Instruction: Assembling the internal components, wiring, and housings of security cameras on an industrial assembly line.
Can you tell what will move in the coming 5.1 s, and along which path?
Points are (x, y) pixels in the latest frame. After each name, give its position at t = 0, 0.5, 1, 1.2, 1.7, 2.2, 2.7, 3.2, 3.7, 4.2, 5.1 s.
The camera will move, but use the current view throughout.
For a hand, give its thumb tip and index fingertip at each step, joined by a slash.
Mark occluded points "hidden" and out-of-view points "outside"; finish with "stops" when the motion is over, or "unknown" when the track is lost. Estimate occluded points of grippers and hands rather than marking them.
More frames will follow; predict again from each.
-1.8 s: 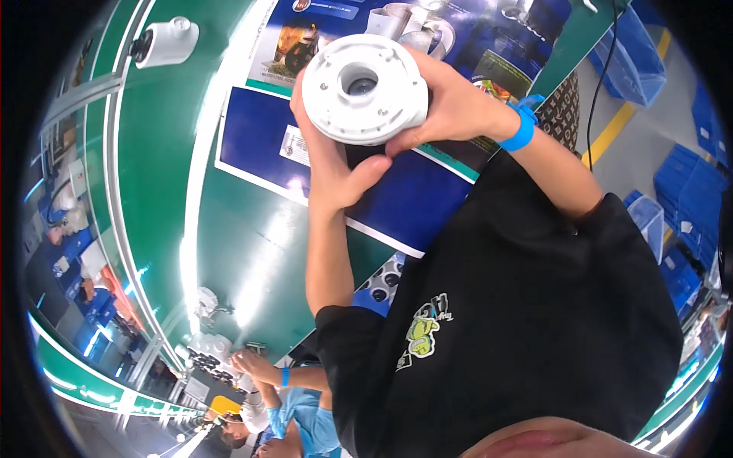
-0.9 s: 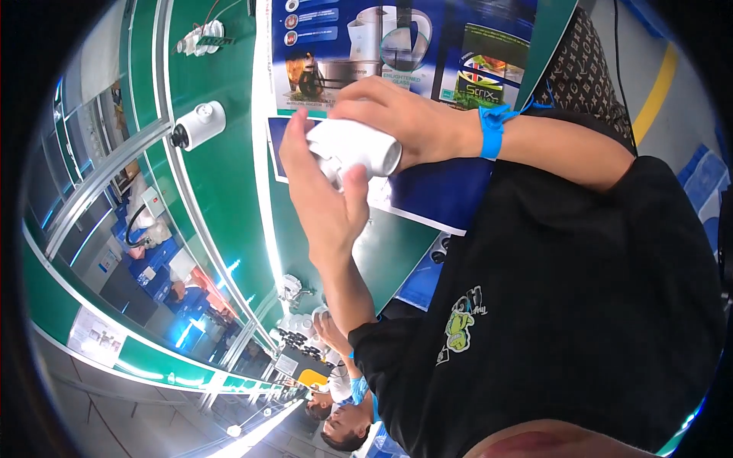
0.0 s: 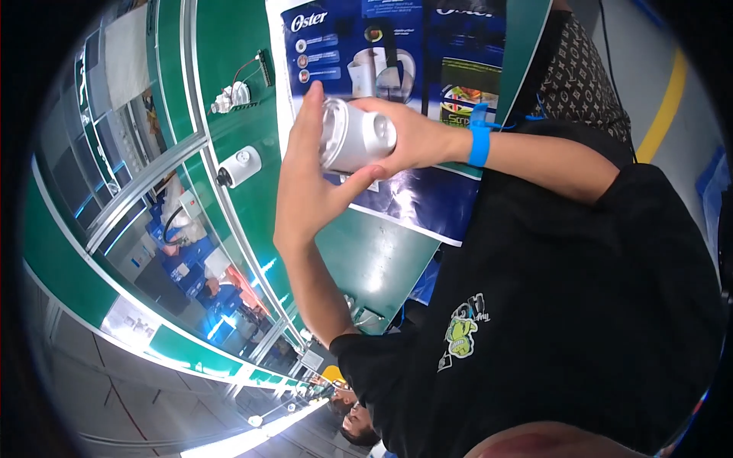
white cylindrical camera housing: (357, 137) (364, 142) (361, 112) (262, 81) (241, 93) (233, 204) stops
white cylindrical camera housing: hidden hidden hidden hidden outside outside outside outside (301, 17) outside outside
left hand: (382, 167)/(325, 86) (426, 209)/(275, 121) (412, 149)/(277, 92) (294, 78)/(216, 79) (243, 62)/(223, 67) (363, 91)/(319, 93) outside outside (353, 13)/(274, 39) outside/(354, 4) (361, 113)/(357, 115)
right hand: (369, 178)/(342, 118) (371, 99)/(328, 129) (391, 83)/(326, 47) (386, 84)/(361, 27) (432, 99)/(410, 69) (433, 97)/(411, 63) (458, 48)/(434, 23) (449, 62)/(433, 39) (451, 45)/(433, 30) (443, 7)/outside outside

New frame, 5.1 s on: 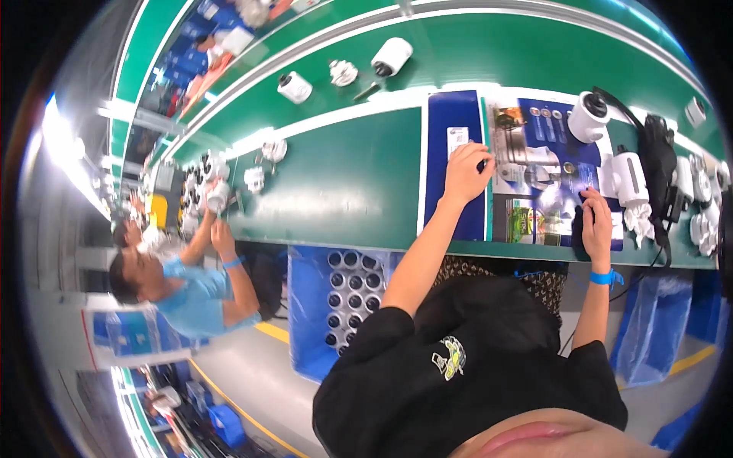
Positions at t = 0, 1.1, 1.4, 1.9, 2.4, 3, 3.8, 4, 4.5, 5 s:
white cylindrical camera housing: (589, 118) (589, 118) (589, 118) (589, 118) (589, 118) (589, 118) (591, 110) (527, 97) (410, 129) (448, 151)
white inner motor assembly: (342, 73) (298, 108) (286, 81) (471, 88) (535, 149) (529, 132) stops
green wired circuit board: (368, 92) (322, 102) (305, 107) (451, 132) hidden hidden (517, 173) (517, 173) (517, 173) (512, 167)
left hand: (490, 162)/(487, 159) (295, 97)/(281, 88) (288, 78)/(273, 69) (470, 97)/(483, 68) (527, 161)/(560, 130) (531, 207)/(536, 192) (467, 133)/(464, 125) (431, 123)/(480, 128) (430, 146)/(410, 113) (458, 173)/(438, 127)
right hand: (587, 206)/(586, 205) (582, 227)/(585, 228) (576, 226)/(580, 226) (587, 216)/(592, 220) (654, 307)/(641, 312) (644, 280)/(629, 278) (585, 115)/(603, 97) (520, 145)/(522, 129) (530, 165)/(533, 150) (529, 175)/(528, 176)

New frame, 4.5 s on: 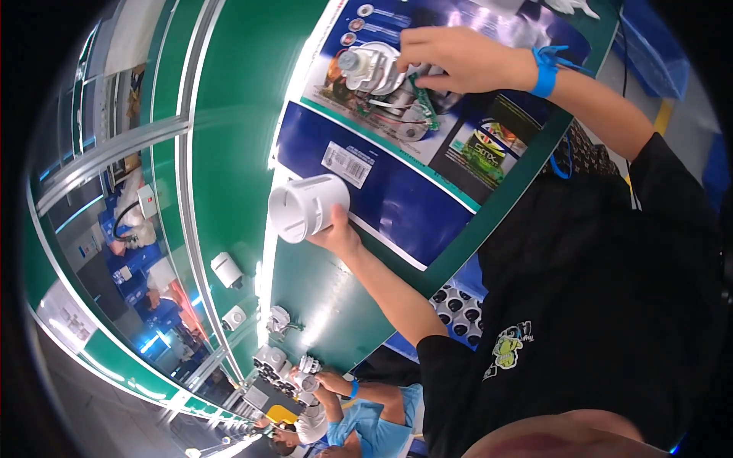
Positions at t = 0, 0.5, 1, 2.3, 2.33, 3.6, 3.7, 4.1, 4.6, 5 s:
white cylindrical camera housing: (309, 207) (354, 178) (356, 177) (350, 165) (349, 166) (360, 140) (355, 143) (351, 135) (353, 129) (348, 129)
green wired circuit board: (424, 105) (413, 120) (377, 193) (367, 182) (366, 182) (425, 131) (418, 139) (421, 124) (409, 98) (382, 88)
left hand: (338, 201)/(291, 196) (386, 182)/(318, 183) (392, 174)/(317, 177) (387, 163)/(308, 166) (386, 163)/(308, 166) (384, 144)/(313, 138) (383, 146)/(309, 140) (386, 140)/(306, 134) (378, 137)/(308, 128) (374, 135)/(305, 128)
right hand: (423, 86)/(404, 74) (438, 108)/(439, 109) (407, 186)/(409, 178) (394, 175)/(405, 161) (392, 175)/(404, 160) (415, 108)/(404, 99) (435, 108)/(414, 95) (416, 154)/(416, 127) (419, 90)/(417, 69) (375, 52)/(396, 69)

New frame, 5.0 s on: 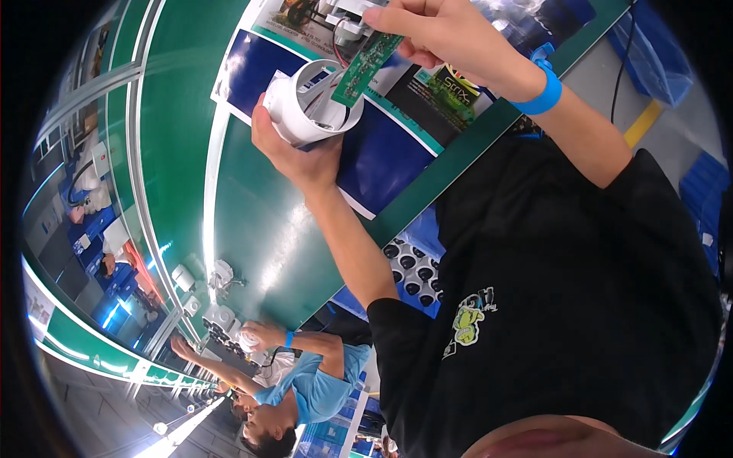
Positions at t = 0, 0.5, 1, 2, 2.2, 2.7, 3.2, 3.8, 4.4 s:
white cylindrical camera housing: (314, 103) (300, 136) (286, 131) (300, 117) (315, 114) (285, 124) (271, 139) (262, 149) (265, 152)
white inner motor assembly: (349, 14) (349, 14) (349, 14) (349, 14) (349, 14) (349, 14) (363, 142) (419, 161) (373, 149)
green wired circuit board: (368, 65) (330, 92) (308, 80) (354, 69) (342, 77) (357, 73) (325, 113) (345, 134) (334, 87)
left hand: (345, 113)/(260, 105) (321, 116)/(251, 128) (321, 123)/(243, 147) (331, 119)/(248, 133) (346, 121)/(264, 119) (315, 115)/(240, 143) (298, 115)/(232, 176) (291, 119)/(221, 199) (285, 121)/(224, 201)
right hand: (371, 18)/(393, 45) (337, 29)/(335, 41) (287, 26)/(288, 34) (374, 85)/(371, 42) (367, 84)/(367, 44) (346, 84)/(315, 31) (388, 91)/(350, 48) (377, 145)/(345, 140) (360, 110)/(353, 83)

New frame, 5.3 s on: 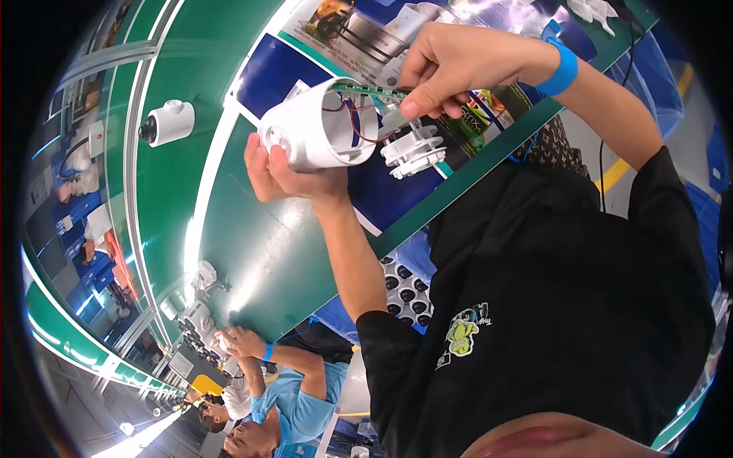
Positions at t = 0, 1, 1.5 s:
white cylindrical camera housing: (317, 127) (337, 111) (344, 100)
left hand: (328, 106)/(272, 145) (357, 108)/(321, 128) (370, 124)/(313, 80)
right hand: (404, 117)/(429, 115) (376, 80)/(409, 90) (393, 107)/(405, 106)

